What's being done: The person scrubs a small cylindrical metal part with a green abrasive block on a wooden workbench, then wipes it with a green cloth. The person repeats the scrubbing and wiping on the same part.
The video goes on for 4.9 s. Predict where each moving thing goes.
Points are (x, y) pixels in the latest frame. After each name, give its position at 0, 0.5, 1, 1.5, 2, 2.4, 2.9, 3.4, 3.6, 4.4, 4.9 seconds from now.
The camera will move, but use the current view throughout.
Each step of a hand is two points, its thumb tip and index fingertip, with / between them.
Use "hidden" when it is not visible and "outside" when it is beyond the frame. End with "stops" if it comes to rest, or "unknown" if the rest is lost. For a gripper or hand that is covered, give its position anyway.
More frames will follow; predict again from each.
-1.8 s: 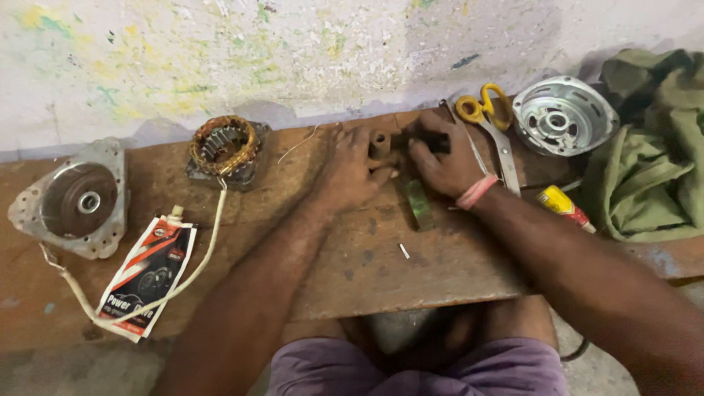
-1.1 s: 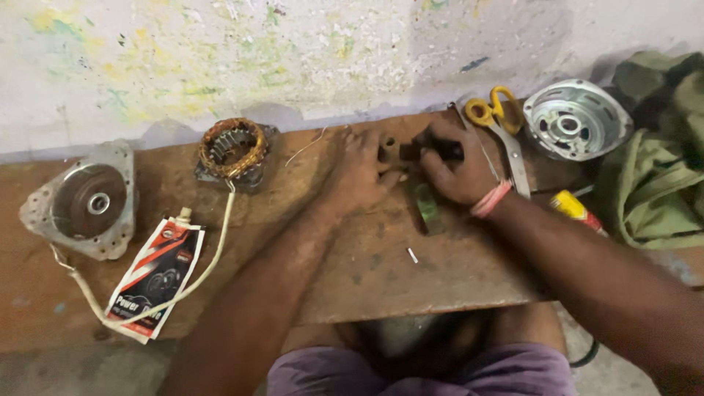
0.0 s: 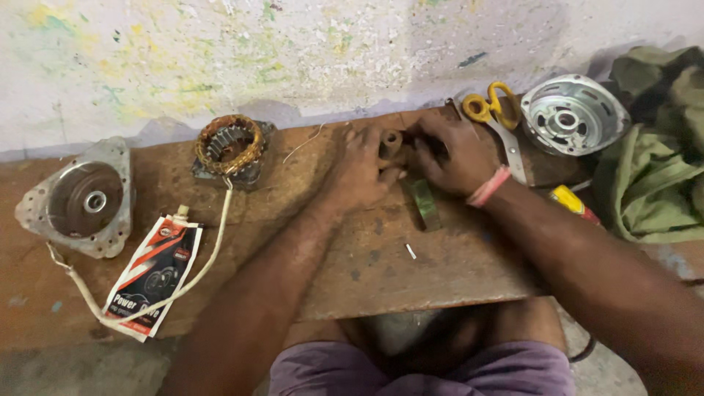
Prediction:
left hand: (397, 173)/(380, 127) (401, 172)/(381, 127) (402, 172)/(381, 126) (403, 175)/(380, 128) (401, 173)/(383, 129) (403, 173)/(379, 126) (398, 178)/(388, 112) (395, 172)/(384, 129) (400, 168)/(385, 126) (397, 173)/(386, 120) (402, 173)/(383, 129)

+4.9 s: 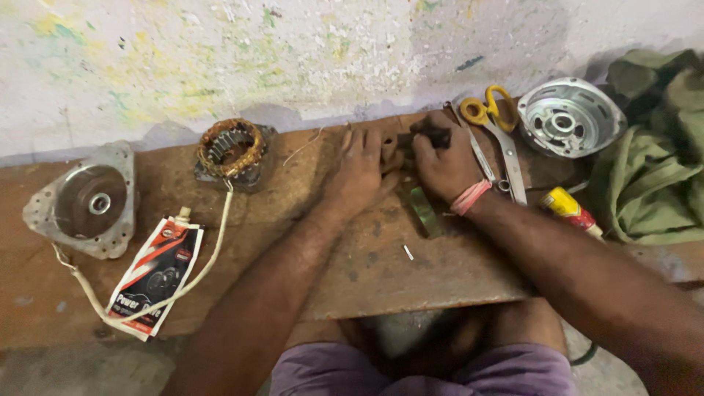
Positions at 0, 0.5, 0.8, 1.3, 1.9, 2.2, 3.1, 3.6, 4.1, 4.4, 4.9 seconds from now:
black abrasive piece: (428, 139) (428, 141) (428, 144) (426, 152) (427, 143) (421, 135) (427, 148) (419, 135) (427, 153) (429, 152) (445, 126)
left hand: (400, 174)/(380, 131) (394, 184)/(393, 121) (398, 181)/(392, 126) (394, 179)/(383, 124) stops
right hand: (418, 143)/(420, 141) (417, 140)/(417, 136) (419, 147)/(419, 141) (416, 151)/(415, 144) (419, 148)/(416, 143) (413, 141)/(413, 132) (413, 146)/(413, 136) (412, 144)/(412, 134) (415, 150)/(415, 138) (412, 150)/(413, 143) (435, 127)/(434, 125)

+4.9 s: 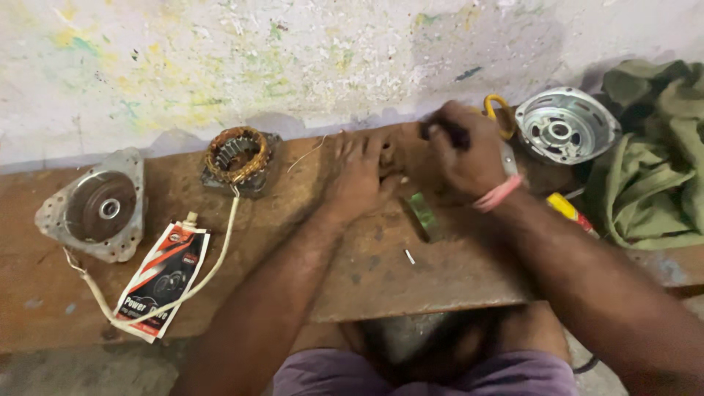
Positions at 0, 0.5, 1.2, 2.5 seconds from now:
rusty cylindrical metal part: (387, 157) (385, 152) (383, 150) (354, 147)
black abrasive piece: (447, 131) (476, 130) hidden hidden
green abrasive block: (424, 217) (424, 217) (424, 217) (452, 243)
left hand: (402, 177)/(385, 128) (382, 158)/(392, 135) (386, 164)/(385, 131) (380, 147)/(360, 133)
right hand: (437, 131)/(436, 129) (461, 142)/(481, 121) (420, 170)/(419, 106) (420, 235)/(420, 209)

